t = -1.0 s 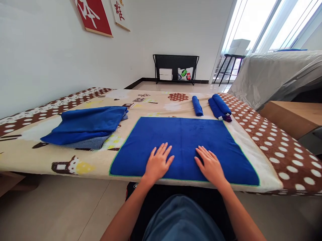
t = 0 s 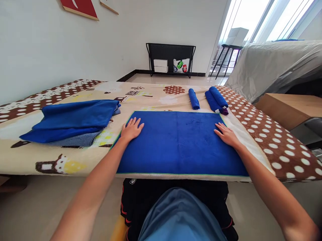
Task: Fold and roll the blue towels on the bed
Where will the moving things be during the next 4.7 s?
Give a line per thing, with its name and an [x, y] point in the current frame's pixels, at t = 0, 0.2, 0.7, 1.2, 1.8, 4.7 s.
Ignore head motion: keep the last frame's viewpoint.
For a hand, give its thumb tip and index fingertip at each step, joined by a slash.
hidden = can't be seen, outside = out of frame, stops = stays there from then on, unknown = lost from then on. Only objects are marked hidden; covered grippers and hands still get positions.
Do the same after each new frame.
blue towel with green trim: [178, 139] [178, 139] [178, 139] [178, 139] [178, 139] [183, 89]
left hand: [145, 125]/[141, 120] [140, 123]/[136, 120] [167, 116]/[166, 112] [145, 113]/[141, 110] [180, 116]/[180, 113] [106, 47]/[104, 50]
right hand: [214, 131]/[213, 125] [222, 128]/[221, 126] [183, 119]/[182, 115] [211, 116]/[212, 115] [172, 197]/[161, 181] unknown

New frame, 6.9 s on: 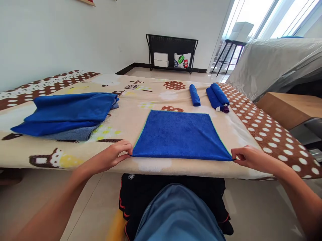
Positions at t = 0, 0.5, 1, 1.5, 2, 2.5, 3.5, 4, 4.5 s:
left hand: [131, 154]/[130, 158] [168, 140]/[170, 140] [178, 150]/[177, 140] [150, 155]/[151, 142] [181, 144]/[181, 134] [159, 142]/[157, 133] [177, 122]/[179, 115] [155, 117]/[152, 112] [172, 119]/[170, 114]
right hand: [234, 160]/[237, 163] [197, 139]/[195, 140] [182, 146]/[178, 140] [215, 153]/[211, 145] [185, 143]/[182, 136] [206, 141]/[207, 134] [180, 124]/[177, 118] [203, 119]/[203, 116] [183, 121]/[184, 115]

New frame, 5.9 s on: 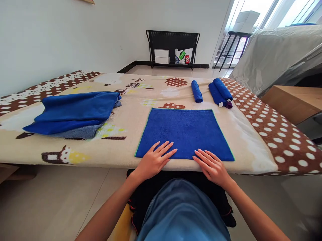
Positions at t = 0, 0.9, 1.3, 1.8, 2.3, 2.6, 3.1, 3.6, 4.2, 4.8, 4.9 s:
left hand: [169, 160]/[177, 149] [134, 158]/[141, 154] [131, 159]/[138, 154] [132, 160]/[138, 156] [135, 156]/[135, 152] [137, 153]/[138, 151] [136, 152]/[139, 153] [145, 154]/[141, 152] [179, 168]/[187, 157] [192, 167]/[197, 155] [192, 168]/[197, 156]
right hand: [204, 165]/[194, 158] [233, 160]/[231, 155] [237, 160]/[235, 157] [237, 162]/[234, 159] [236, 157]/[235, 154] [231, 153]/[232, 151] [232, 154]/[233, 151] [234, 158]/[232, 154] [234, 157]/[232, 155] [207, 166]/[206, 152] [196, 170]/[193, 155]

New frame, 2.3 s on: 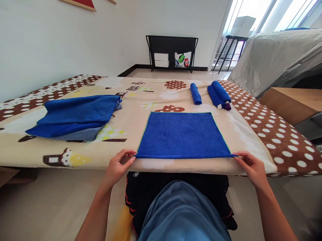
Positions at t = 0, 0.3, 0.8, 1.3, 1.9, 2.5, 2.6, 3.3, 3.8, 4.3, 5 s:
left hand: [135, 158]/[135, 154] [137, 155]/[138, 153] [136, 154]/[139, 155] [145, 156]/[141, 154] [178, 170]/[187, 158] [191, 169]/[197, 157] [192, 170]/[196, 158] [155, 163]/[163, 152] [136, 160]/[145, 152] [135, 158]/[139, 154] [132, 158]/[134, 159]
right hand: [235, 159]/[234, 155] [231, 155]/[231, 152] [231, 155]/[232, 152] [233, 159]/[231, 156] [233, 159]/[231, 156] [207, 167]/[205, 154] [195, 172]/[192, 157] [218, 166]/[217, 153] [232, 162]/[228, 156] [232, 159]/[230, 154] [236, 155]/[233, 156]

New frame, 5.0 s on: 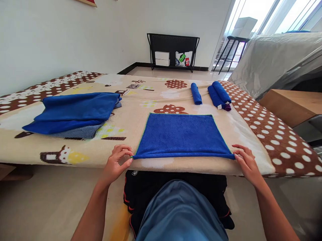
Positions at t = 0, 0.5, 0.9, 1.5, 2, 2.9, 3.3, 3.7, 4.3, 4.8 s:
left hand: [132, 157]/[133, 157] [136, 152]/[136, 152] [172, 155]/[176, 152] [164, 154]/[167, 151] [172, 157]/[180, 151] [182, 153]/[185, 146] [144, 149]/[147, 140] [140, 155]/[145, 148] [143, 151]/[148, 147] [139, 154]/[144, 154]
right hand: [236, 155]/[232, 156] [231, 154]/[233, 151] [201, 155]/[199, 153] [207, 158]/[202, 149] [200, 159]/[192, 150] [187, 154]/[183, 146] [222, 151]/[219, 143] [230, 158]/[228, 151] [227, 154]/[222, 149] [230, 156]/[226, 152]

